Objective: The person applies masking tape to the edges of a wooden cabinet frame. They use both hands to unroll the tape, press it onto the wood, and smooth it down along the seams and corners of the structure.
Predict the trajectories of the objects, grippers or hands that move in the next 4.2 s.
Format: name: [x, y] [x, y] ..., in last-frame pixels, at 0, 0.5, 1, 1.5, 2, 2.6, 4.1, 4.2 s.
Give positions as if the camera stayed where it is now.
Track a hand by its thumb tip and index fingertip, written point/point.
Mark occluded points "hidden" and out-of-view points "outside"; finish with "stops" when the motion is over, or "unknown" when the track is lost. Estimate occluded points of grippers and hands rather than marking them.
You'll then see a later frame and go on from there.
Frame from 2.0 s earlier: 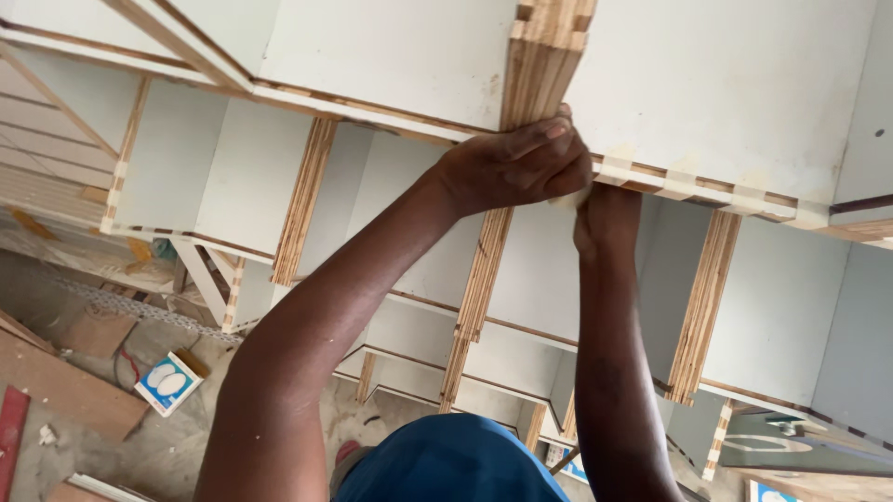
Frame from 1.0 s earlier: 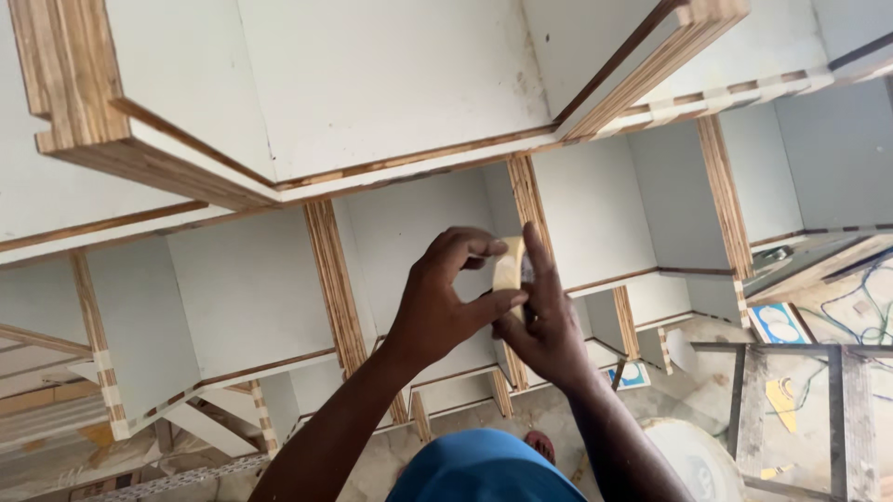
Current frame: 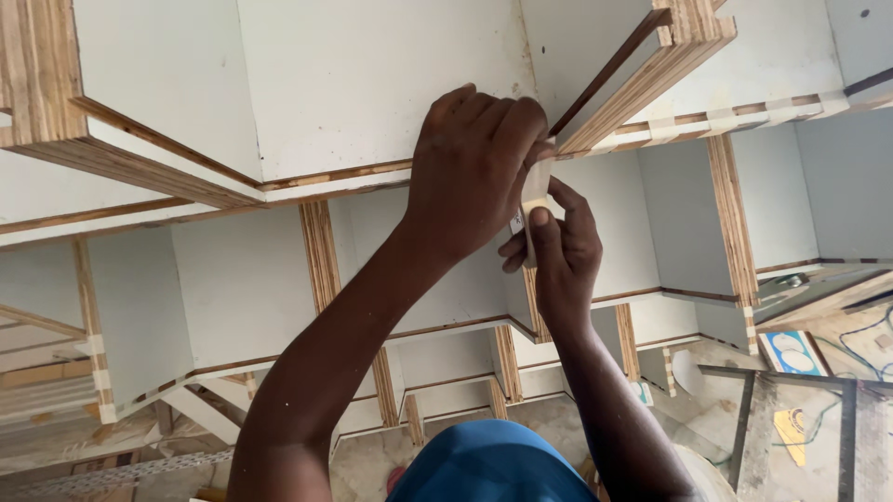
roll of cream masking tape: [533, 223] [533, 218] [527, 217] [519, 217] hidden hidden [511, 205] [523, 199]
left hand: [553, 140]/[528, 134] [564, 131]/[538, 129] [563, 125]/[539, 126] [542, 118]/[535, 106] [537, 121]/[532, 86] [534, 148]/[527, 129] [497, 160]/[497, 120] [508, 170]/[504, 110]
right hand: [540, 211]/[539, 182] [541, 184]/[522, 179] [537, 174]/[517, 178] [533, 159]/[521, 171] [528, 161]/[518, 174] [517, 147]/[508, 152] [522, 182]/[534, 139] [538, 185]/[544, 137]

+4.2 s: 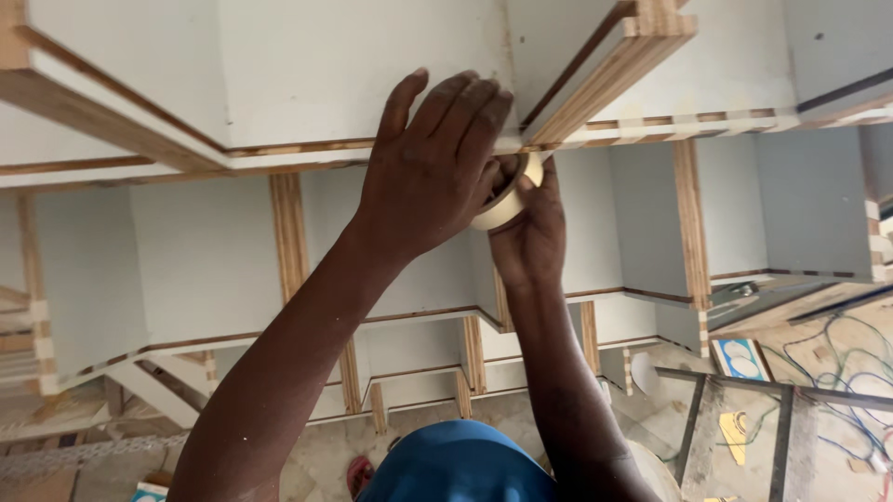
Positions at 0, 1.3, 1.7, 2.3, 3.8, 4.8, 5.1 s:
roll of cream masking tape: [507, 194] [576, 175] [501, 265] [432, 329] [477, 229] [469, 206] hidden
left hand: [495, 163]/[496, 100] [500, 157]/[503, 101] [422, 253]/[404, 263] [431, 304]/[422, 286] [510, 134]/[497, 140] [504, 116]/[488, 110] [479, 167]/[488, 134]
right hand: [522, 180]/[530, 134] [552, 159]/[617, 141] [484, 274]/[511, 224] [425, 344]/[457, 261] [492, 192]/[479, 190] [478, 173]/[468, 182] [464, 186]/[469, 187]

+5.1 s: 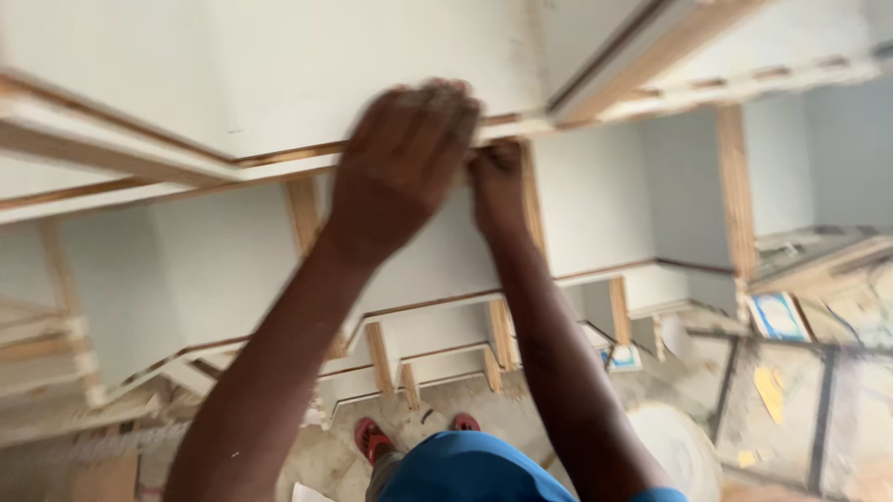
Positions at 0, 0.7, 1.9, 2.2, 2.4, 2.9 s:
roll of cream masking tape: hidden hidden [410, 186] [468, 210] [456, 234] [455, 236]
left hand: [464, 137]/[471, 97] [447, 104]/[443, 92] [432, 88]/[432, 94] [475, 197]/[449, 139] [460, 235]/[443, 204] [452, 237]/[431, 205]
right hand: [468, 153]/[472, 153] [434, 115]/[423, 102] [427, 133]/[416, 108] [456, 219]/[459, 180] [449, 257]/[452, 210] [444, 264]/[449, 212]

